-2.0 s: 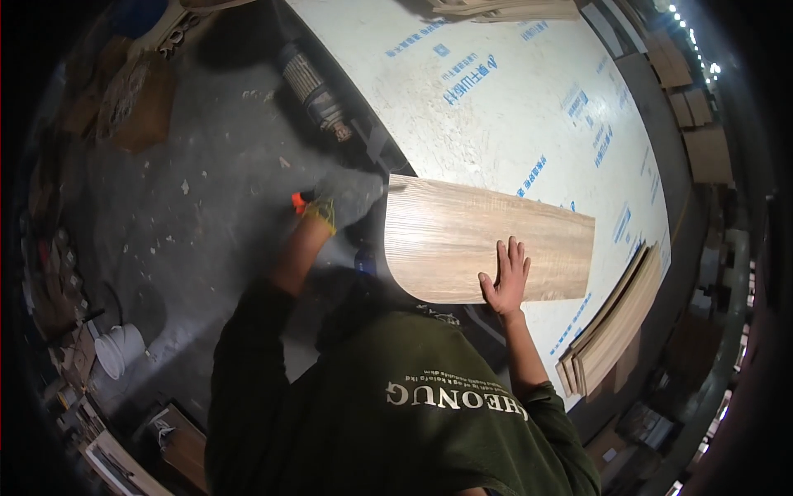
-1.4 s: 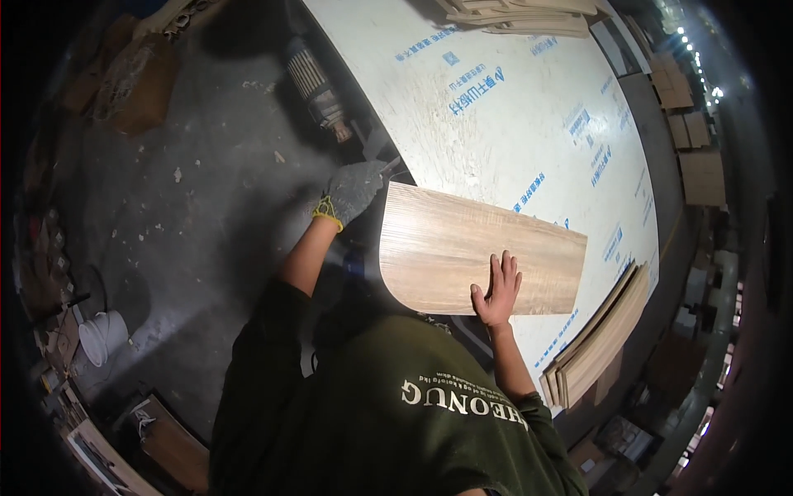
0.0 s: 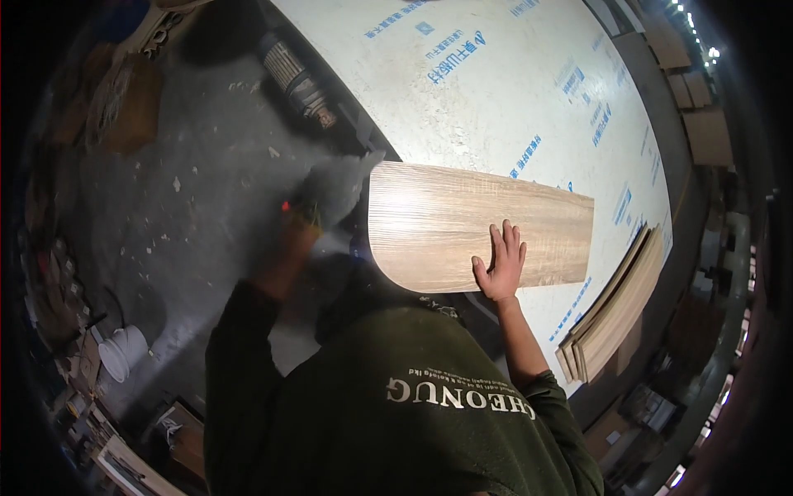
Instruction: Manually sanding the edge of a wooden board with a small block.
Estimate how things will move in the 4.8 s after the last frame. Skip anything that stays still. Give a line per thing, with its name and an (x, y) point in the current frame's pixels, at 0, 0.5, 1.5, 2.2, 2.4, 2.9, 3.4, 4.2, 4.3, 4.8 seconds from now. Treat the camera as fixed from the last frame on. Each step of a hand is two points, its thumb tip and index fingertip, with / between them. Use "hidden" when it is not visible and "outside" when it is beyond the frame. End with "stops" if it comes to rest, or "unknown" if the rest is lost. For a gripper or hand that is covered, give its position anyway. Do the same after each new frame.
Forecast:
long wooden board with rounded corner: hidden (480, 226) (478, 221) (465, 205) (467, 209) (467, 208) (468, 207) (490, 229) (487, 225) (489, 214)
orange and black utility knife: (332, 182) (341, 272) (355, 298) (332, 199) (354, 269) (355, 263) (351, 232) (426, 339) (408, 347) (417, 336)
left hand: (361, 175)/(376, 163) (349, 270)/(368, 261) (387, 287)/(389, 262) (351, 185)/(363, 165) (373, 262)/(384, 244) (388, 252)/(393, 233) (360, 205)/(368, 179) (430, 319)/(424, 306) (401, 320)/(392, 305) (409, 311)/(400, 293)

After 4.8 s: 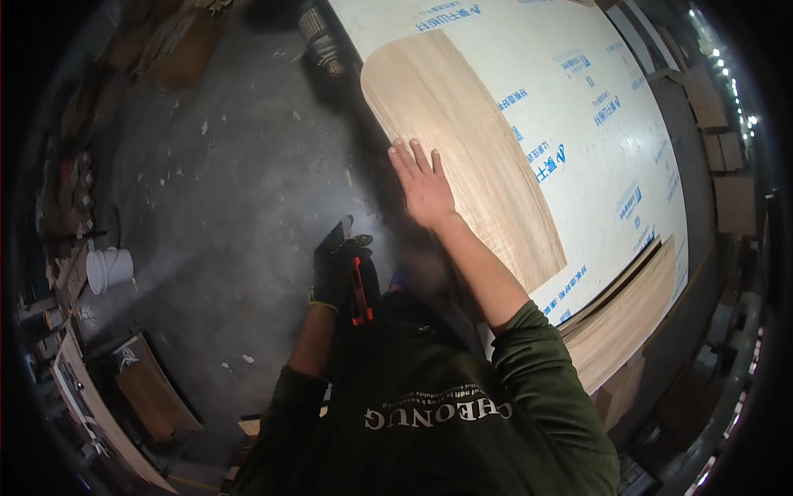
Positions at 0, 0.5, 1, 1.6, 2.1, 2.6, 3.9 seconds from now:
long wooden board with rounded corner: (466, 161) (459, 163) (463, 167) (434, 141) (440, 139) (445, 142) (447, 133)
orange and black utility knife: (358, 275) (351, 149) (409, 252) (356, 164) (381, 310) (389, 264) (372, 353)
left hand: (354, 238)/(353, 221) (367, 138)/(376, 119) (430, 229)/(434, 218) (372, 151)/(379, 130) (408, 313)/(414, 292) (417, 264)/(422, 245) (375, 326)/(384, 317)
right hand: (410, 184)/(395, 148) (466, 237)/(488, 198) (538, 247)/(559, 230) (469, 241)/(494, 205) (470, 229)/(495, 195) (476, 222)/(500, 191) (430, 253)/(416, 212)

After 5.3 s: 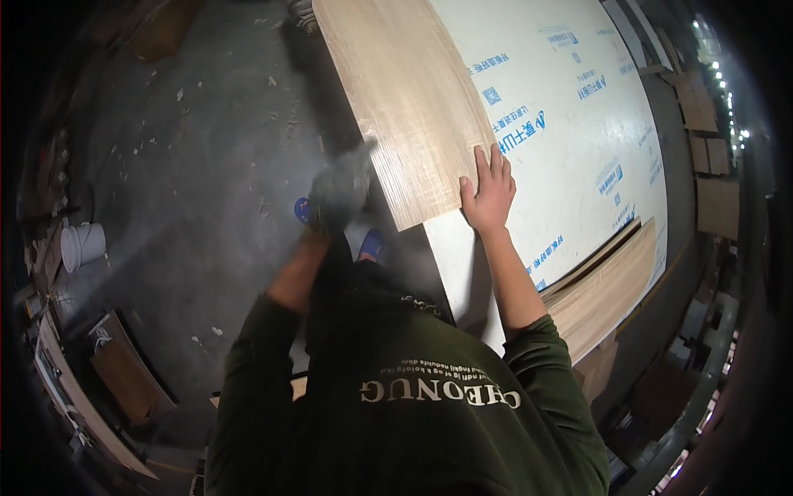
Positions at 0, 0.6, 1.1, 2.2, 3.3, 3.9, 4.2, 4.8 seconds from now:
long wooden board with rounded corner: (411, 97) (404, 99) (416, 114) (427, 114) (432, 109) (427, 112) (425, 113) (421, 116)
orange and black utility knife: (344, 177) (347, 275) (338, 225) (326, 269) (343, 236) (339, 208) (336, 202) (333, 191)
left hand: (367, 174)/(369, 148) (385, 275)/(391, 257) (356, 217)/(356, 190) (323, 227)/(328, 231) (351, 234)/(342, 213) (352, 211)/(348, 190) (350, 204)/(347, 181) (348, 192)/(344, 170)
right hand: (463, 180)/(479, 150) (421, 185)/(450, 144) (425, 236)/(412, 196) (429, 210)/(458, 176) (426, 167)/(452, 135) unknown

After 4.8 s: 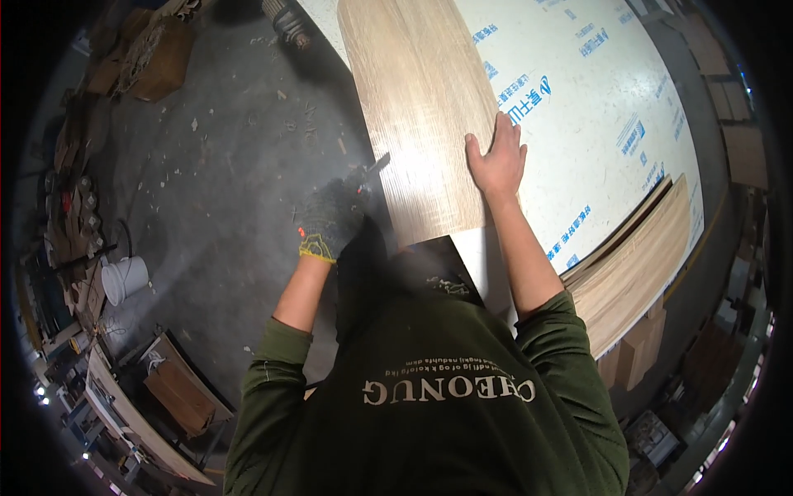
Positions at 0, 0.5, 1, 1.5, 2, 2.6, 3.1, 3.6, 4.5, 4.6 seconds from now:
long wooden board with rounded corner: (424, 105) hidden hidden hidden hidden (420, 106) (429, 100) (444, 112) (439, 124) (447, 131)
orange and black utility knife: (349, 193) (349, 181) (347, 174) (337, 141) (331, 148) (361, 242) (323, 153) (381, 200) (330, 267) (327, 257)
left hand: (364, 192)/(357, 172) (363, 179)/(355, 164) (358, 170)/(351, 153) (351, 139)/(345, 124) (341, 144)/(338, 129) (377, 243)/(374, 220) (341, 139)/(336, 142) (402, 185)/(388, 167) (342, 249)/(332, 233) (337, 241)/(327, 226)

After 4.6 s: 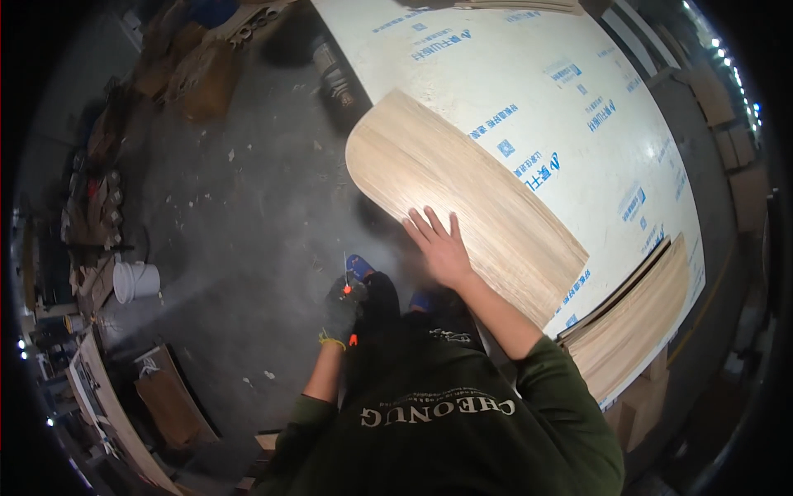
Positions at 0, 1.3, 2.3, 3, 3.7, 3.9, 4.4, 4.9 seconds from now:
long wooden board with rounded corner: (468, 201) (461, 233) (450, 217) (497, 188) (479, 136) (482, 138) (487, 171) (483, 144)
orange and black utility knife: (349, 301) (302, 202) (336, 159) (278, 202) (274, 212) (273, 206) (283, 183) (320, 148)
left hand: (361, 288)/(353, 274) (312, 189)/(317, 191) (357, 157)/(373, 144) (307, 191)/(317, 177) (284, 205)/(288, 187) (285, 194)/(292, 179) (298, 158)/(303, 164) (337, 99)/(341, 86)
right hand: (422, 249)/(408, 217) (368, 164)/(365, 152) (418, 267)/(409, 226) (461, 176)/(476, 163) (377, 72)/(391, 68) (420, 83)/(434, 80) (530, 184)/(554, 186) (465, 116)/(474, 108)

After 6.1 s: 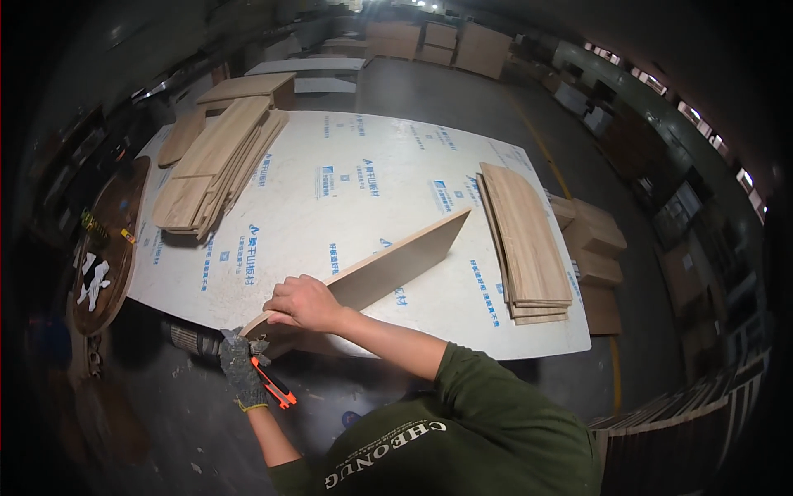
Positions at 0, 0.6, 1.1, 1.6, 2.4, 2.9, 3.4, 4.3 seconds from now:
long wooden board with rounded corner: (365, 280) (347, 321) (336, 329) (333, 320) (517, 244) (517, 240) (523, 231) (523, 231)
orange and black utility knife: (268, 379) (314, 401) (292, 383) (337, 422) hidden hidden (319, 355) (319, 355)
left hand: (242, 338)/(241, 330) (267, 364)/(264, 355) (272, 382)/(264, 366) (313, 413)/(301, 402) (451, 326)/(439, 311) (507, 320)/(500, 314) (295, 301)/(296, 293) (229, 303)/(233, 303)
right hand: (269, 317)/(273, 307) (422, 312)/(385, 305) (397, 372)/(364, 348) (398, 338)/(379, 321) (547, 241)/(550, 243) (540, 276)/(544, 271) (411, 216)/(408, 204) (225, 147)/(225, 154)

